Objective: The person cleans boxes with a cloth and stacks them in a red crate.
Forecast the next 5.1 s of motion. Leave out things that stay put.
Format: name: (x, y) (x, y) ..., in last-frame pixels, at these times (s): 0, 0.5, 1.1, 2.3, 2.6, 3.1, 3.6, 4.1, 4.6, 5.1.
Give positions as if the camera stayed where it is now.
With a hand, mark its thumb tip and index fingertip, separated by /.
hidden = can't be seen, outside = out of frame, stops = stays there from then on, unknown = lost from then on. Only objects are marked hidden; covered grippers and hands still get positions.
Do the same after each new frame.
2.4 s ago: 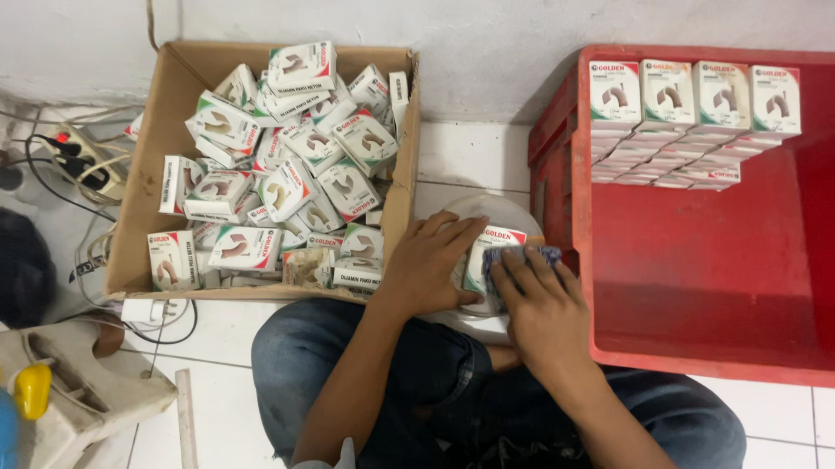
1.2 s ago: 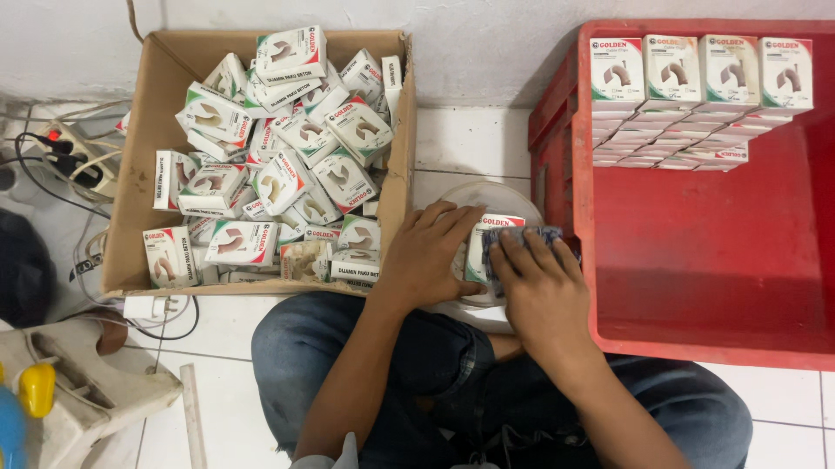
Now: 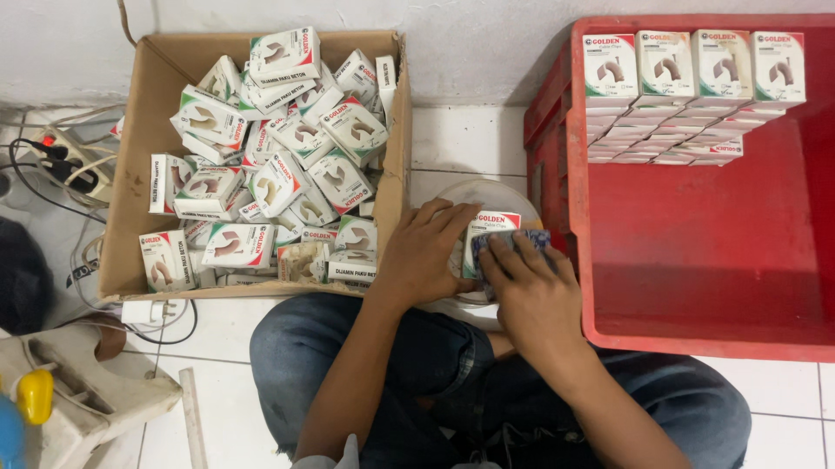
blue patterned cloth: (506, 249) (506, 249) (510, 242) (518, 251) (525, 253) (527, 256) (524, 253) (516, 252) (505, 252) (502, 252)
right hand: (501, 272)/(482, 252) (501, 272)/(482, 252) (506, 262)/(485, 245) (513, 277)/(493, 256) (515, 275)/(496, 257) (515, 270)/(499, 254) (517, 276)/(496, 256) (515, 283)/(490, 258) (502, 283)/(477, 255) (491, 284)/(470, 251)

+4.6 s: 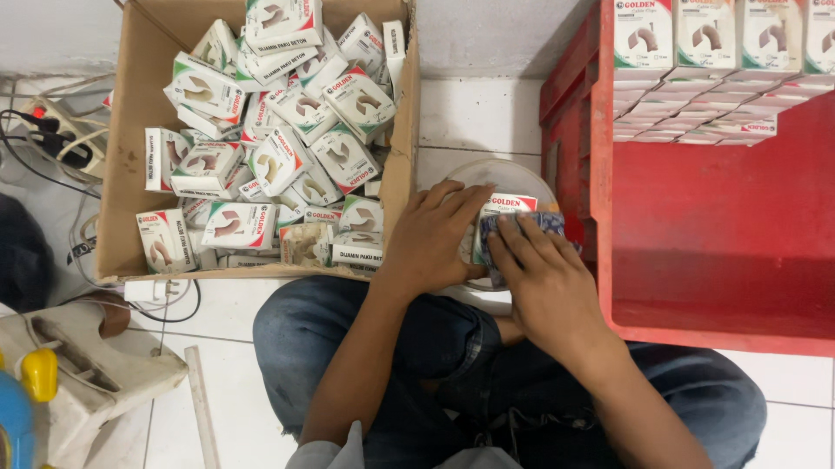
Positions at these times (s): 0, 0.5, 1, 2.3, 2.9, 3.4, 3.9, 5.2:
blue patterned cloth: (519, 236) (516, 236) (517, 235) (519, 241) (517, 260) (518, 265) (522, 267) (543, 260)
right hand: (515, 268)/(489, 238) (503, 270)/(481, 235) (497, 281)/(485, 234) (501, 280)/(482, 240) (507, 288)/(483, 257) (506, 293)/(483, 260) (525, 297)/(485, 269) (552, 296)/(511, 276)

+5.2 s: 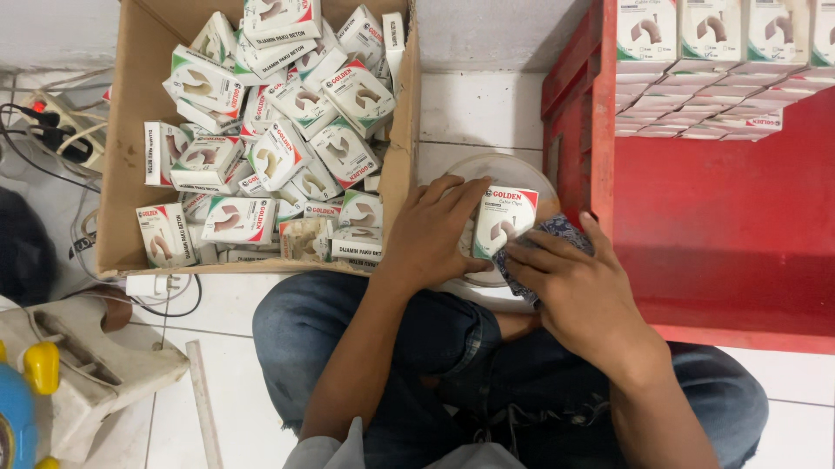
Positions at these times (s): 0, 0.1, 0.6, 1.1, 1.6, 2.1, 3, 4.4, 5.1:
blue patterned cloth: (543, 254) (538, 243) (520, 243) (514, 241) (518, 238) (526, 235) (549, 204) (522, 219) (517, 236)
white Golden cable clip box: (504, 223) (503, 222) (504, 222) (504, 221) (505, 221) (476, 217) (504, 229) (490, 233) (495, 228)
left hand: (483, 265)/(489, 183) (484, 264)/(487, 182) (483, 264)/(488, 182) (481, 262)/(482, 178) (484, 261)/(483, 174) (503, 270)/(479, 162) (517, 271)/(500, 178) (481, 275)/(487, 173) (481, 276)/(488, 176)
right hand: (551, 291)/(510, 270) (542, 278)/(504, 252) (522, 258)/(489, 227) (502, 258)/(479, 237) (503, 252)/(484, 230) (543, 270)/(489, 230) (549, 242)/(516, 194) (504, 246)/(477, 219) (511, 266)/(475, 241)

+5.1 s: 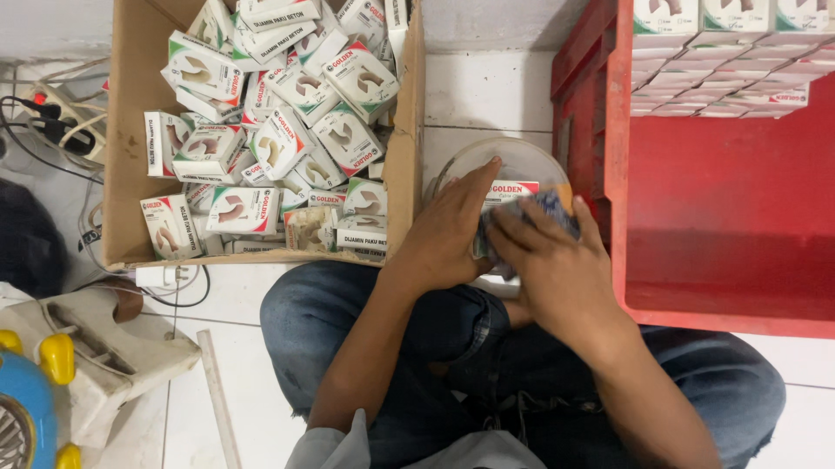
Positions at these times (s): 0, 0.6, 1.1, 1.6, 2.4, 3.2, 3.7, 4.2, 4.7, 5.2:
blue patterned cloth: (528, 224) (528, 215) (537, 191) (539, 194) (543, 200) stops
white Golden cable clip box: (506, 216) (508, 218) (476, 213) (572, 199) outside (816, 91) hidden hidden hidden hidden
white Golden cable clip box: (278, 5) (278, 5) (278, 5) (278, 5) (278, 5) (278, 5) (278, 5) (278, 5) outside (262, 102)
left hand: (491, 265)/(498, 162) (493, 274)/(500, 162) (480, 254)/(466, 170) (574, 251)/(572, 157) (769, 170)/outside (759, 161)/(753, 159) (788, 155)/outside (256, 51)/(237, 25) (220, 13)/outside (225, 122)/(226, 110)
right hand: (522, 255)/(485, 230) (523, 252)/(488, 227) (535, 219)/(519, 183) (599, 261)/(609, 200) outside outside outside (461, 123)/(458, 98) outside (265, 122)/(277, 72)

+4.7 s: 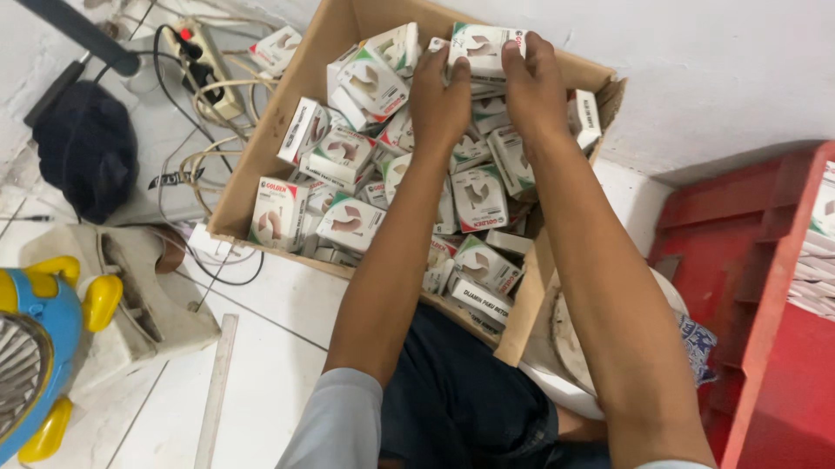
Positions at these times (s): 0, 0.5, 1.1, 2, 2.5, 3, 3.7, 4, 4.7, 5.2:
blue patterned cloth: (694, 347) (694, 347) (694, 347) (707, 341) (644, 345) (644, 348) (676, 329) (696, 333) (650, 330) (654, 328)
white Golden cable clip box: (487, 50) (466, 154) (631, 319) (637, 334) (642, 336) (638, 335) (654, 348) (636, 340) (627, 327) (630, 330)
left hand: (460, 59)/(452, 43) (435, 163)/(427, 147) (613, 291)/(637, 270) (614, 384)/(675, 288) (612, 362)/(664, 263) (601, 372)/(670, 273) (666, 400)/(727, 291) (617, 382)/(699, 288) (604, 370)/(671, 271) (601, 366)/(672, 272)
right hand: (514, 44)/(529, 35) (484, 183)/(516, 144) (631, 365)/(668, 339) (742, 387)/(740, 344) (651, 370)/(631, 346) (667, 388)/(634, 360) (721, 387)/(693, 342) (730, 375)/(713, 335) (666, 369)/(637, 345) (672, 371)/(639, 342)

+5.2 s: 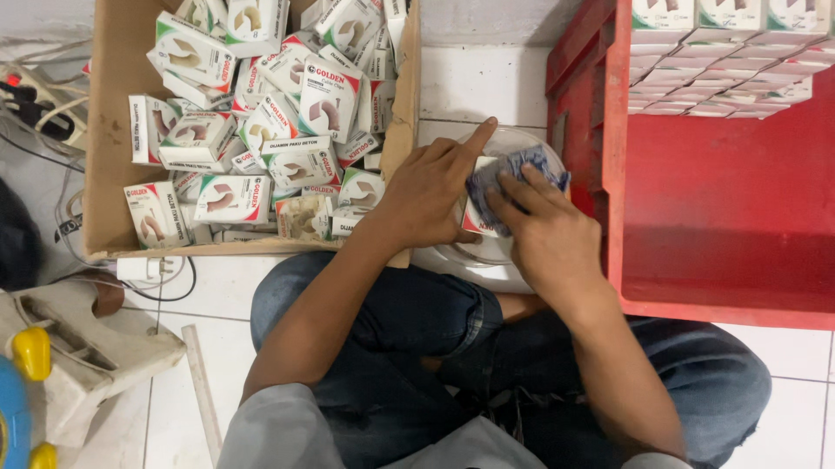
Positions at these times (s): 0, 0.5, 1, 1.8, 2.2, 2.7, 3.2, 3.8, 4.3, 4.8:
blue patterned cloth: (515, 186) (526, 205) (527, 217) stops
white Golden cable clip box: (491, 197) (453, 141) (626, 149) outside (826, 72) (828, 76) hidden hidden hidden hidden
white Golden cable clip box: (329, 100) (329, 100) (329, 100) (329, 100) (329, 100) (329, 100) (329, 100) (329, 105) (334, 85) (467, 159)
left hand: (474, 239)/(487, 123) (469, 186)/(428, 84) (631, 213)/(616, 104) (774, 172)/(818, 135) (752, 159)/(788, 131) (750, 170)/(788, 136) (728, 134)/(773, 87) (301, 113)/(286, 87) (301, 110)/(290, 89) (445, 212)/(421, 107)
right hand: (522, 217)/(490, 203) (545, 241)/(511, 223) (645, 211)/(676, 163) outside outside outside unknown

